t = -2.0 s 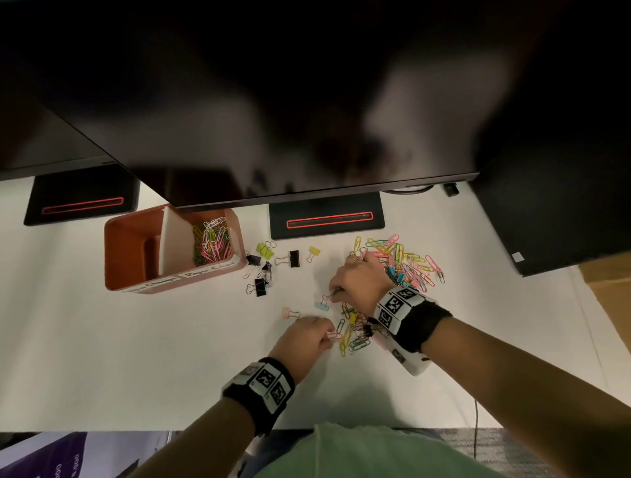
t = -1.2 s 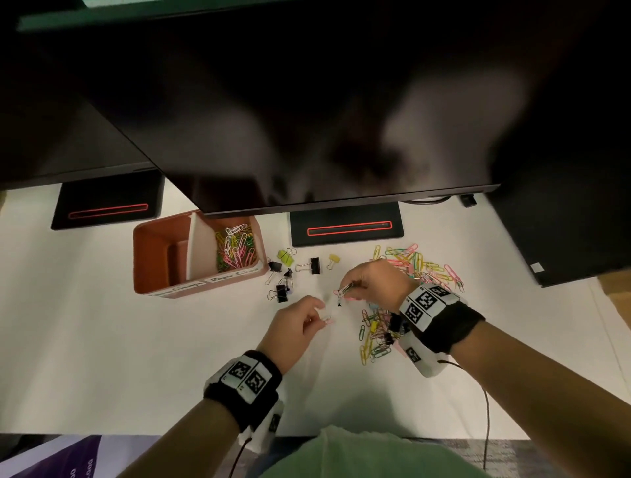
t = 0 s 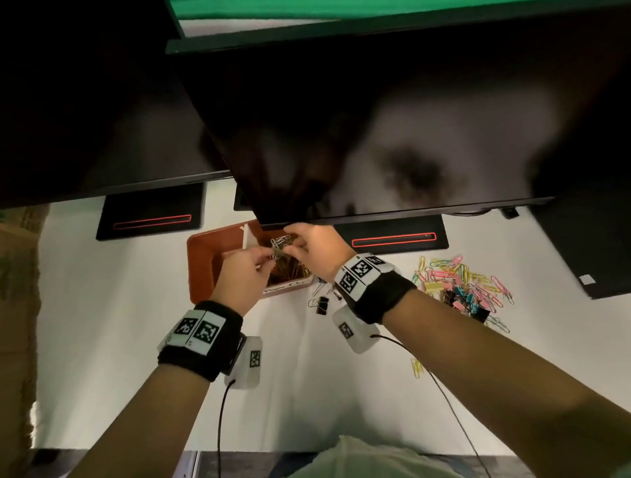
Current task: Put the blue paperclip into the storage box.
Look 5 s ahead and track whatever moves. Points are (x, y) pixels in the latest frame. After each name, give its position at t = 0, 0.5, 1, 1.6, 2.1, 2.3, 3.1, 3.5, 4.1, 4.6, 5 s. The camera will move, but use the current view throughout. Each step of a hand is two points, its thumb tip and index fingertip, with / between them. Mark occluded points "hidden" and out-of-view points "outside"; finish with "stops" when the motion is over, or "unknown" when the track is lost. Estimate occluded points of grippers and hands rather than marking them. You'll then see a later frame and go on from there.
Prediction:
bunch of yellow and pink paperclips: hidden (447, 271) (443, 266) (433, 283) (409, 266) (316, 244) hidden hidden hidden hidden hidden
bunch of red and yellow paperclips: hidden hidden hidden hidden (397, 302) (397, 302) (397, 302) (400, 300) (393, 300) (415, 309) (410, 303)
bunch of green and yellow paperclips: hidden hidden hidden hidden hidden hidden hidden (433, 276) (433, 283) (431, 287) (431, 289)
left hand: (274, 262)/(276, 249) (410, 279)/(410, 258) (435, 300)/(421, 265) (407, 296)/(408, 284) (344, 263)/(337, 245) (273, 243)/(259, 232) (397, 300)/(393, 278) (401, 300)/(394, 285) (391, 298)/(391, 297) (413, 307)/(417, 303) (404, 301)/(402, 302)
right hand: (285, 249)/(284, 231) (460, 262)/(455, 254) (441, 274)/(440, 258) (438, 283)/(438, 279) (412, 268)/(411, 262) (322, 251)/(322, 245) (442, 274)/(429, 261) (436, 288)/(421, 265) (436, 289)/(431, 276) (439, 287)/(431, 284) (441, 289)/(432, 285)

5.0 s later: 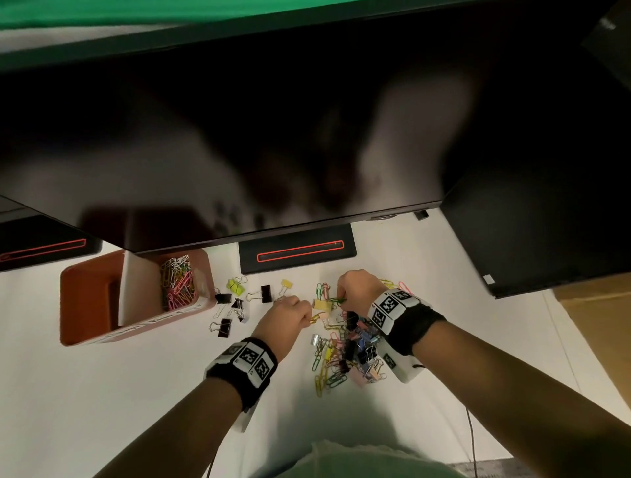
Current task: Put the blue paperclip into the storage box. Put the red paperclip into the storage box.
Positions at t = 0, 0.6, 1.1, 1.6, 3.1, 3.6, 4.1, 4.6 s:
bunch of red and yellow paperclips: (314, 318) (320, 309) (301, 305) (305, 314) (133, 290) hidden hidden hidden
bunch of green and yellow paperclips: (337, 301) (337, 305) (340, 294) (332, 283) (148, 275) hidden hidden hidden
large yellow binder clip: (321, 305) (321, 291) (321, 279) (320, 279) (320, 279) (320, 279) (323, 278) (304, 284)
left hand: (308, 316)/(307, 317) (317, 305)/(329, 288) (294, 307)/(298, 297) (304, 312)/(305, 310) (125, 277)/(137, 271) (276, 299)/(280, 284) (330, 282)/(325, 264) (331, 284)/(317, 267)
right hand: (344, 301)/(340, 296) (346, 304)/(341, 298) (344, 295)/(340, 290) (338, 284)/(335, 280) (142, 283)/(151, 267) (331, 284)/(327, 268) (350, 277)/(335, 270) (366, 267)/(361, 266)

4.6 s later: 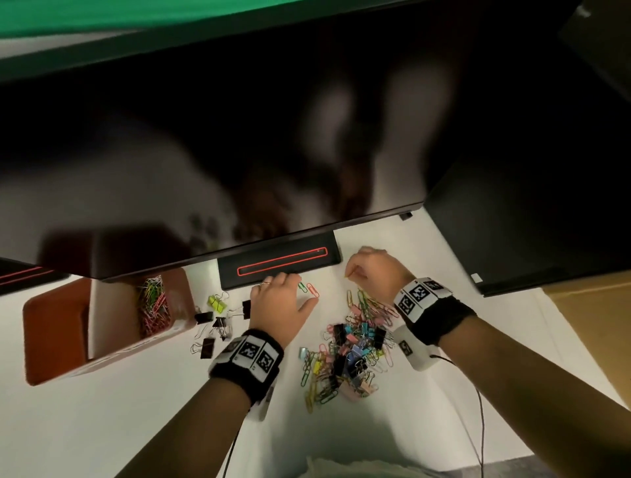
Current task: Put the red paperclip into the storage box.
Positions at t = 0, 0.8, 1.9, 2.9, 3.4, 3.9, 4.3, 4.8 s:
large yellow binder clip: (288, 295) (257, 307) stops
bunch of red and green paperclips: (309, 290) (330, 292) (357, 299) (307, 294) (104, 309) hidden hidden hidden
bunch of pink and yellow paperclips: hidden (371, 293) (388, 278) (364, 293) (129, 305) hidden hidden hidden
left hand: (315, 295)/(300, 277) (328, 293)/(327, 282) (350, 296)/(362, 294) (296, 296)/(298, 295) (106, 315)/(104, 317) (195, 321)/(204, 311) (318, 305)/(324, 289) (336, 305)/(339, 305)
right hand: (351, 274)/(346, 273) (376, 302)/(370, 292) (391, 283)/(385, 278) (366, 293)/(360, 288) (123, 301)/(125, 289) (223, 300)/(224, 287) (400, 314)/(391, 288) (390, 305)/(387, 300)

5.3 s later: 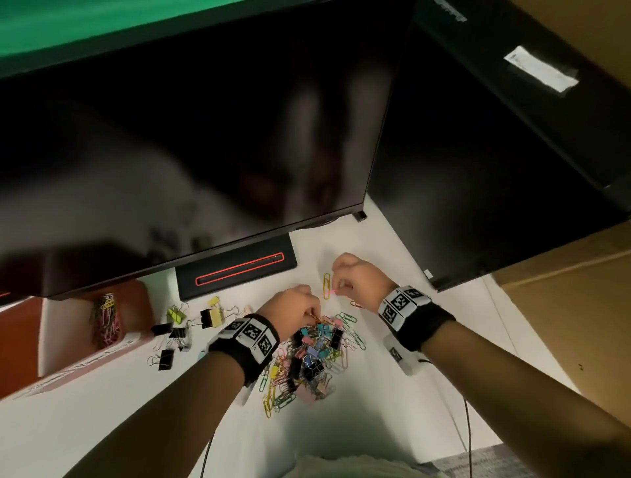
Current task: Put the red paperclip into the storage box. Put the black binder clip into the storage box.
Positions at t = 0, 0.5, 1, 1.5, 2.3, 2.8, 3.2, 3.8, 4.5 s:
bunch of red and pink paperclips: (317, 315) (305, 310) (302, 304) (293, 298) (63, 327) hidden hidden hidden hidden
bunch of pink and yellow paperclips: (335, 292) (319, 296) (354, 296) (337, 285) (111, 319) hidden hidden hidden hidden
bunch of red and yellow paperclips: hidden hidden hidden hidden hidden hidden (294, 308) (313, 306) (312, 308)
bunch of green paperclips: hidden hidden hidden hidden hidden hidden (342, 320) (337, 308) (344, 294)
left hand: (315, 319)/(317, 316) (300, 309)/(300, 308) (293, 303)/(293, 303) (285, 301)/(285, 301) (72, 341)/(63, 347) (126, 340)/(134, 321) (280, 312)/(275, 288) (312, 311)/(320, 294) (308, 306)/(305, 302)
right hand: (337, 293)/(337, 293) (327, 289)/(324, 287) (358, 297)/(359, 296) (344, 281)/(345, 283) (114, 320)/(117, 318) (185, 306)/(183, 298) (347, 328)/(348, 301) (344, 311)/(339, 305) (349, 297)/(344, 292)

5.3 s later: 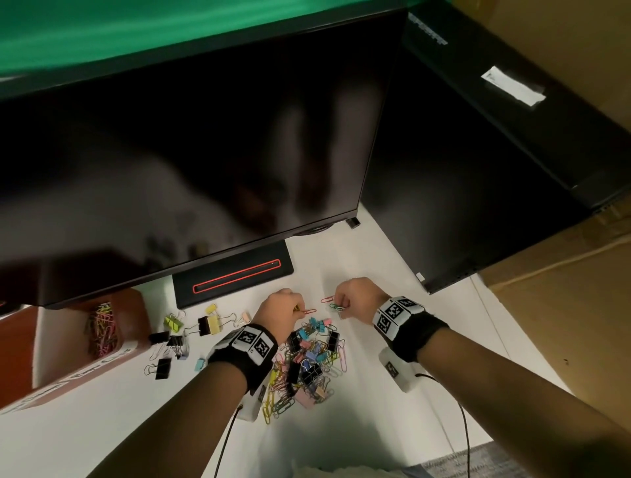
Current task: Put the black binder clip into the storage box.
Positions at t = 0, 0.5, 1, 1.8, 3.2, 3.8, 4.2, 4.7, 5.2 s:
bunch of red and yellow paperclips: (307, 311) (175, 325) (53, 341) hidden hidden hidden hidden hidden hidden
bunch of green paperclips: (334, 306) (304, 306) (68, 321) hidden hidden hidden hidden hidden hidden
small bunch of colored paperclips: hidden hidden hidden hidden (267, 407) (268, 398) (268, 372) (264, 365) (190, 357)
small bunch of colored paperclips: hidden hidden hidden hidden (348, 361) (347, 363) (331, 357) (327, 354) (256, 336)
black binder clip: (332, 341) (332, 341) (334, 342) (336, 343) hidden (351, 287) stops
left hand: (303, 311)/(302, 309) (194, 327)/(192, 329) (62, 348)/(62, 331) (298, 357)/(304, 332) (287, 341)/(288, 320) (286, 416)/(272, 374) (263, 380)/(271, 367) (255, 385)/(262, 377) (190, 364)/(194, 361)
right hand: (343, 315)/(338, 304) (308, 311)/(305, 306) (56, 338)/(66, 311) (326, 365)/(315, 337) (326, 304)/(322, 307) (357, 381)/(334, 346) (336, 359)/(333, 349) (334, 356)/(333, 348) (261, 338)/(262, 330)

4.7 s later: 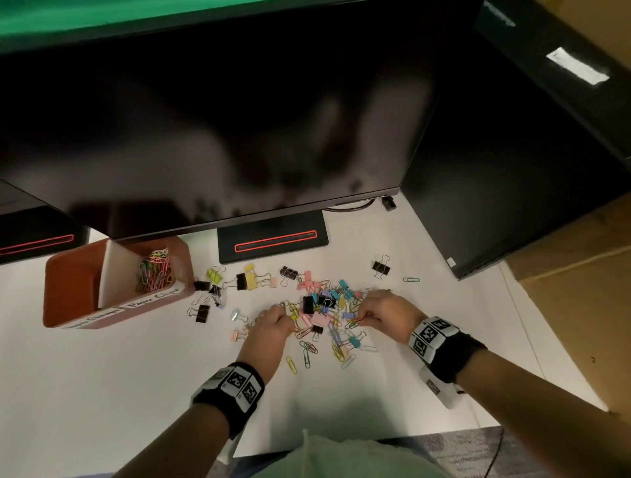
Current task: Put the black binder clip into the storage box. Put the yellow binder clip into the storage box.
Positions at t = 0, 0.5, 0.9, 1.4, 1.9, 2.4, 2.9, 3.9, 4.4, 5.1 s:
small bunch of colored paperclips: (293, 323) (235, 299) (127, 268) hidden hidden hidden hidden hidden hidden hidden
small bunch of colored paperclips: (353, 321) (294, 289) (134, 259) hidden hidden hidden hidden hidden hidden hidden
black binder clip: (308, 305) (308, 305) (308, 304) (308, 303) (308, 303) (269, 297) (265, 292) stops
black binder clip: (327, 302) (327, 302) (327, 302) (327, 302) (327, 302) (327, 297) (346, 272) (338, 304) stops
blue binder clip: hidden hidden hidden hidden (346, 291) hidden hidden (362, 245) (363, 243) (365, 239)
left hand: (283, 341)/(290, 334) (233, 305)/(237, 304) (125, 271)/(128, 264) (230, 316)/(239, 297) (313, 310)/(318, 291) (275, 308)/(277, 291) (292, 320)/(301, 311) (275, 315)/(279, 311) (267, 312)/(273, 299) (246, 308)/(260, 297)
right hand: (360, 323)/(359, 318) (299, 291)/(299, 286) (129, 266)/(141, 256) (285, 288)/(283, 277) (346, 297)/(337, 290) (328, 296)/(320, 276) (342, 279)/(337, 265) (358, 248)/(353, 237) (354, 261)/(346, 249) (344, 268)/(338, 260)

